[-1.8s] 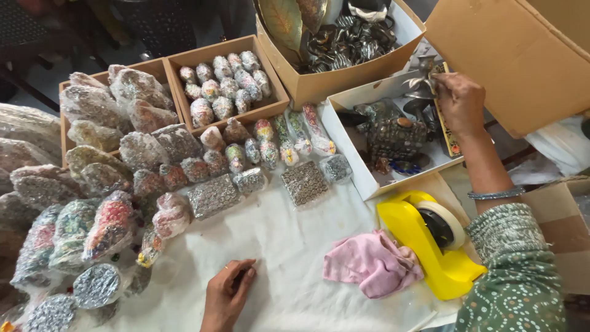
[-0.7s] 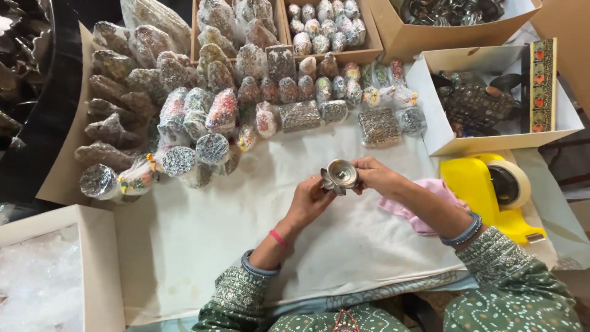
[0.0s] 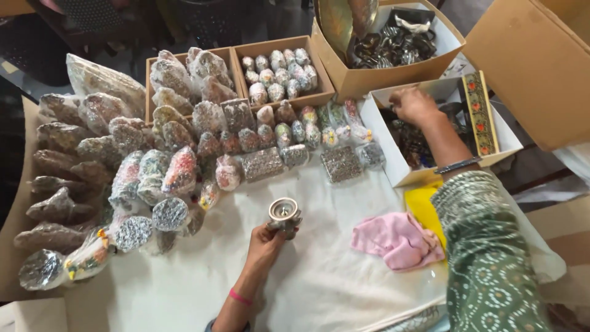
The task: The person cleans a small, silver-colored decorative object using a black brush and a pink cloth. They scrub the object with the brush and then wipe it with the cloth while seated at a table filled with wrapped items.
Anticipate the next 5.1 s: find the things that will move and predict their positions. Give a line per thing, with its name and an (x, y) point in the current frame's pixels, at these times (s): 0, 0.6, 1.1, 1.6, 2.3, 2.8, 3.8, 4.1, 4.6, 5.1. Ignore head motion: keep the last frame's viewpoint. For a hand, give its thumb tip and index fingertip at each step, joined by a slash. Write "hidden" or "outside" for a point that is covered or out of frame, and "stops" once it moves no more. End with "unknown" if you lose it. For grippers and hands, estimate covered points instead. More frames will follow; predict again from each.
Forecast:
small silver flower-shaped candle holder: (284, 217) (284, 204) (289, 210) (291, 214) (289, 221) (296, 224) (294, 217) (294, 218) (296, 218) (299, 221)
black brush: (391, 109) (390, 115) (310, 228) (310, 217) (305, 213) (313, 209) (316, 215) (303, 209) (311, 211) (315, 214)
left hand: (287, 228)/(292, 220) (284, 216)/(291, 213) (283, 221)/(284, 209) (288, 221)/(294, 218) (282, 220)/(296, 229) (286, 215)/(304, 238) (299, 232)/(280, 206) (299, 238)/(283, 206) (302, 237)/(282, 208) (310, 240)/(282, 225)
right hand: (393, 106)/(392, 100) (390, 127)/(399, 111) (315, 236)/(317, 214) (315, 225)/(316, 204) (314, 224)/(313, 206) (319, 216)/(320, 205) (315, 225)/(318, 207) (305, 221)/(307, 200) (313, 221)/(317, 203) (315, 226)/(319, 205)

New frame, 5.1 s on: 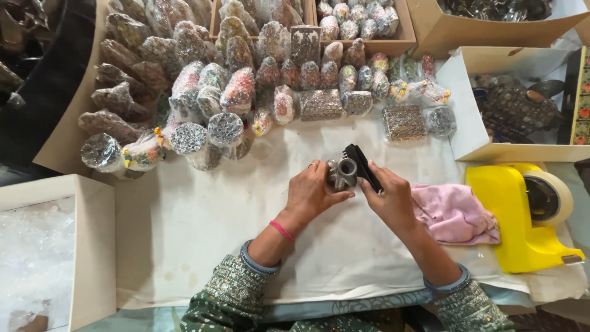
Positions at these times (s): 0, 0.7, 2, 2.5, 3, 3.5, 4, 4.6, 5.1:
black brush: (363, 169) (358, 187) (362, 173) (364, 173) (364, 175) (350, 184) (347, 179) (353, 172) (359, 183)
left hand: (351, 194)/(325, 173) (338, 190)/(328, 152) (338, 188)/(330, 149) (340, 188)/(329, 153) (342, 187)/(329, 149) (340, 187)/(324, 154) (341, 188)/(326, 157) stops
right hand: (360, 181)/(369, 160) (354, 197)/(364, 178) (356, 184)/(366, 171) (358, 185)/(368, 172) (360, 187)/(368, 173) (353, 196)/(352, 175) (363, 187)/(362, 174) (355, 182)/(355, 168) (355, 195)/(361, 173)

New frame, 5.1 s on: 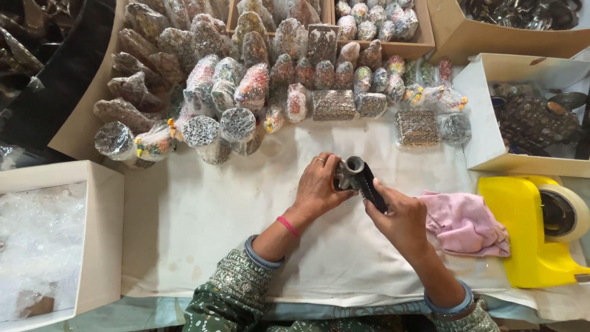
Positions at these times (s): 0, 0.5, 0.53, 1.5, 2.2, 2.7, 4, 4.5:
black brush: (371, 188) (370, 189) (372, 187) (383, 167) (366, 188) (368, 162) (368, 159) (364, 179)
left hand: (354, 193)/(338, 162) (356, 189)/(334, 165) (357, 189)/(334, 165) (345, 173)/(317, 162) (348, 186)/(338, 156) (346, 185)/(338, 152) stops
right hand: (366, 200)/(374, 178) (366, 200)/(374, 178) (367, 198)/(376, 176) (376, 182)/(391, 162) (363, 203)/(373, 179) (363, 178)/(373, 156) (363, 172)/(373, 151) (359, 193)/(370, 172)

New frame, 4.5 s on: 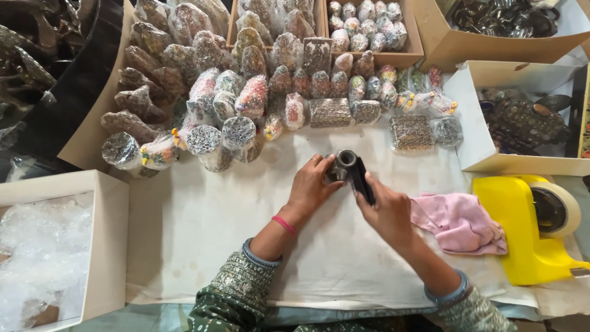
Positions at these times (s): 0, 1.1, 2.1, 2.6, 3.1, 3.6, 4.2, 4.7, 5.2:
black brush: (360, 182) (368, 167) (361, 181) (372, 162) (366, 165) (368, 187) (367, 181) (371, 161) (386, 156)
left hand: (343, 184)/(334, 156) (336, 184)/(331, 148) (342, 187)/(329, 155) (344, 187)/(334, 149) (341, 177)/(337, 143) (342, 182)/(337, 146) (342, 182)/(337, 146) (344, 191)/(349, 156) (341, 187)/(350, 155)
right hand: (356, 195)/(366, 174) (362, 180)/(376, 159) (356, 196)/(367, 176) (371, 176)/(384, 154) (364, 180)/(373, 162) (365, 200)/(371, 175) (365, 198)/(372, 173) (371, 174)/(376, 153) (383, 170)/(395, 145)

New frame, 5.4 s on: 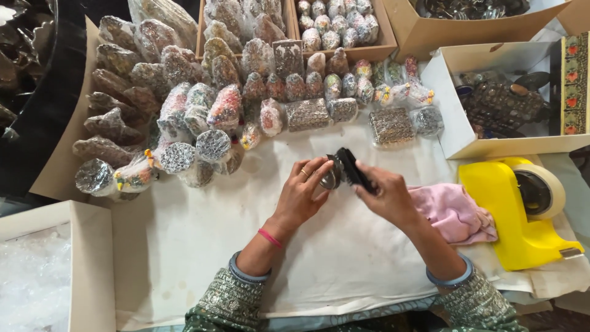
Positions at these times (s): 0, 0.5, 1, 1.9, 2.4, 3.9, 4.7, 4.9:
black brush: (356, 172) (364, 164) (360, 169) (359, 173) (365, 183) (369, 175) (361, 166) (353, 173)
left hand: (325, 194)/(331, 161) (328, 194)/(336, 168) (330, 196)/(330, 165) (339, 195)/(324, 162) (332, 196)/(334, 162) (327, 193)/(332, 163) (327, 184)/(316, 151) (328, 181)/(314, 151)
right hand: (356, 186)/(361, 160) (362, 178)/(366, 155) (359, 185)/(363, 161) (357, 188)/(357, 163) (369, 199)/(366, 173) (372, 190)/(372, 163) (361, 184)/(366, 157) (354, 188)/(357, 162)

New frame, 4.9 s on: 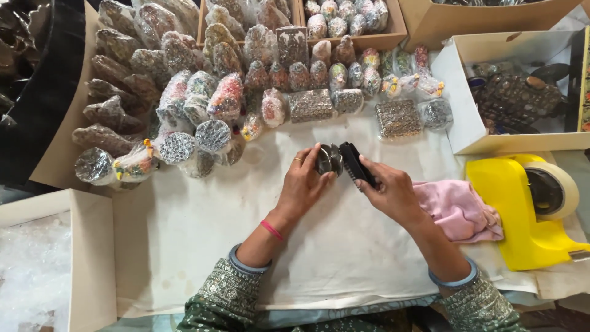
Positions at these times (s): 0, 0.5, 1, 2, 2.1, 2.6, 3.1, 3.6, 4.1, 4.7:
small silver flower-shaped candle holder: (330, 160) (319, 154) (322, 158) (319, 158) (317, 158) (336, 172) (321, 167) (325, 169) stops
black brush: (357, 166) (351, 171) (354, 161) (356, 176) (367, 164) (351, 161) (347, 173) (343, 186) (349, 182) (347, 170)
left hand: (331, 174)/(317, 143) (318, 160)/(309, 145) (307, 153)/(315, 157) (312, 168)/(315, 146) (311, 167)/(317, 145) (327, 177)/(334, 157) (319, 174)/(318, 158) (316, 176)/(321, 156) (307, 162)/(319, 167) (308, 162)/(321, 165)
right hand: (357, 182)/(362, 155) (355, 187)/(354, 160) (353, 178)/(361, 149) (361, 188)/(356, 164) (365, 181)/(367, 155) (356, 178)/(357, 151) (344, 190)/(350, 165) (349, 205)/(350, 181) (351, 191)/(349, 174) (357, 180)/(350, 171)

